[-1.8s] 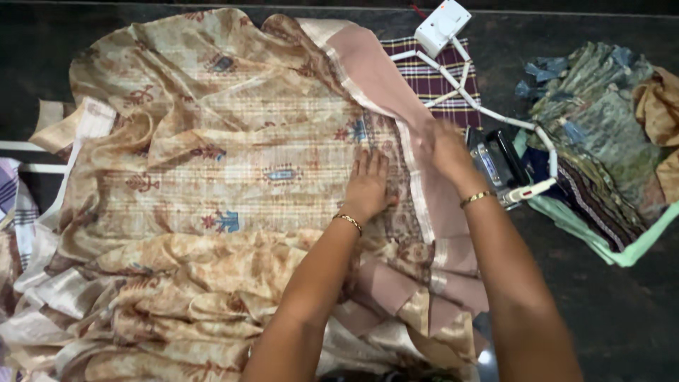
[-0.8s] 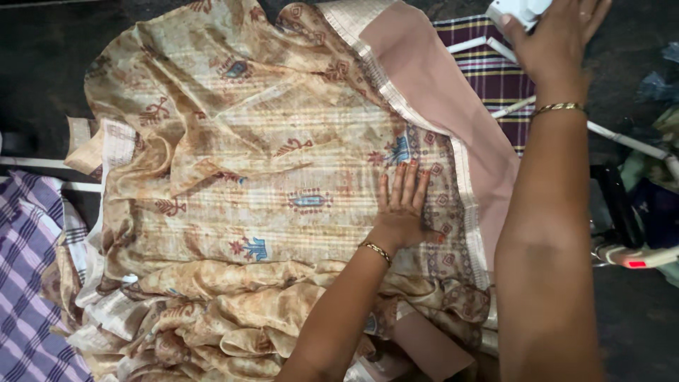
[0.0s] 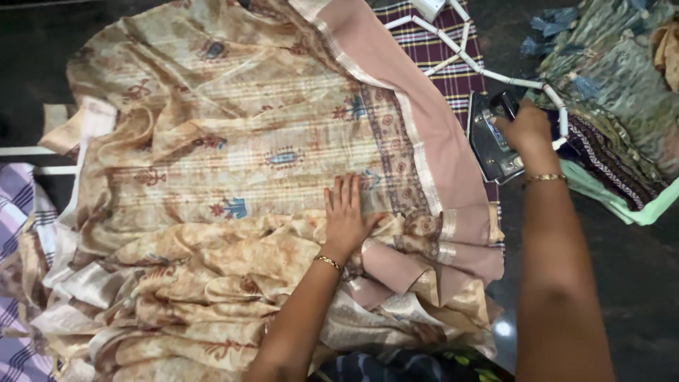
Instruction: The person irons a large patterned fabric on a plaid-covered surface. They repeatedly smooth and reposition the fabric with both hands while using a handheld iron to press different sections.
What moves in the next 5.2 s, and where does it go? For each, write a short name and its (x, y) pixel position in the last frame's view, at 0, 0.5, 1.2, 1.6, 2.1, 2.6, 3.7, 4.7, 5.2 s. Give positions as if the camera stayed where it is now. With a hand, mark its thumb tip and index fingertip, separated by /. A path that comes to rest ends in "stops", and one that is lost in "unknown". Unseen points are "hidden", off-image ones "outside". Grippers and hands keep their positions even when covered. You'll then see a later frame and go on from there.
black clothes iron: (499, 136) (487, 120) (359, 205) (371, 152) (411, 142) (443, 172) (423, 154) (333, 153) (346, 135)
left hand: (385, 216)/(355, 174) (362, 240)/(339, 196) (342, 244)/(301, 216) (342, 244)/(342, 216) (337, 244)/(357, 221) (346, 227)/(346, 204) (346, 244)/(356, 210) (326, 252)/(329, 219) (333, 255)/(329, 218)
right hand: (495, 121)/(519, 109) (484, 101)/(502, 88) (363, 205)/(351, 191) (373, 139)/(372, 126) (417, 130)/(411, 106) (462, 179)/(443, 165) (430, 149)/(420, 128) (339, 146)/(328, 128) (351, 123)/(345, 99)

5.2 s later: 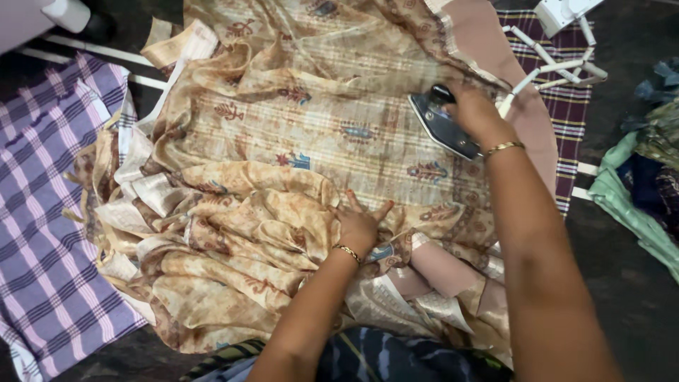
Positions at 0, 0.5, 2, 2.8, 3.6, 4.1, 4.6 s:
black clothes iron: (446, 120) (469, 172) (356, 144) (411, 141) (545, 137) (594, 146) (588, 164)
beige patterned sari with pink border: (318, 173) (323, 173) (333, 179) (339, 175) stops
left hand: (386, 236)/(390, 199) (378, 221)/(374, 190) (323, 181)/(317, 161) (334, 190)/(344, 153) (400, 169)/(396, 159) (402, 208)/(428, 200) (405, 213)/(429, 200)
right hand: (444, 112)/(446, 86) (476, 179)/(464, 158) (358, 138)/(355, 121) (414, 133)/(418, 112) (558, 120)/(582, 89) (610, 119)/(639, 105) (602, 155)/(618, 135)

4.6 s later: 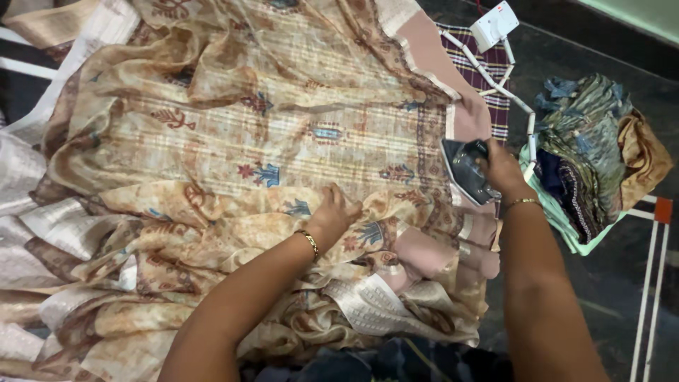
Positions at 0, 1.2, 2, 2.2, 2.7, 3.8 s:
black clothes iron: (469, 169) (337, 140) (283, 106) (290, 102) (322, 126) (193, 117)
beige patterned sari with pink border: (271, 186) (263, 184) (253, 182) (252, 180) (260, 179) (247, 182)
left hand: (341, 222)/(361, 207) (300, 204)/(287, 179) (254, 192)/(258, 184) (248, 175)/(247, 171) (201, 96)/(200, 95) (149, 104)/(150, 83)
right hand: (478, 162)/(486, 148) (343, 139)/(332, 126) (292, 86)/(281, 73) (300, 80)/(292, 68) (324, 127)/(324, 108) (184, 108)/(187, 85)

